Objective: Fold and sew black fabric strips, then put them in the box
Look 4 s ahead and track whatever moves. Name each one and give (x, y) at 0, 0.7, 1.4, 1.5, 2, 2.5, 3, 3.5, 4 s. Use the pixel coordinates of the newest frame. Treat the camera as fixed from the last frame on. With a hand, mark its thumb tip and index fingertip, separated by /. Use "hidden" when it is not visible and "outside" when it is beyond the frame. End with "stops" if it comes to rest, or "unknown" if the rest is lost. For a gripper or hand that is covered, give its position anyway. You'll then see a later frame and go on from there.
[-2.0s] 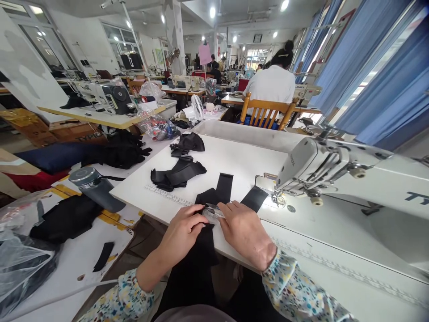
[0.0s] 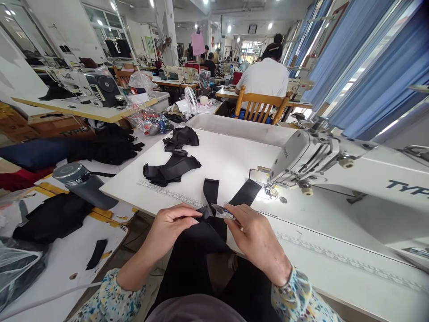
blue-handled thread snips: (225, 211) (227, 220) (331, 247) stops
black fabric strips: (209, 219) (214, 221) (220, 213) (208, 225) (229, 252) outside outside outside outside
left hand: (195, 218)/(202, 217) (193, 218)/(200, 215) (198, 262)/(214, 267) (192, 266)/(207, 273) (218, 276)/(238, 286) outside outside outside outside
right hand: (230, 218)/(222, 209) (232, 221)/(220, 217) (231, 235)/(227, 220) (220, 240)/(213, 229) (247, 258)/(242, 260) outside outside outside outside

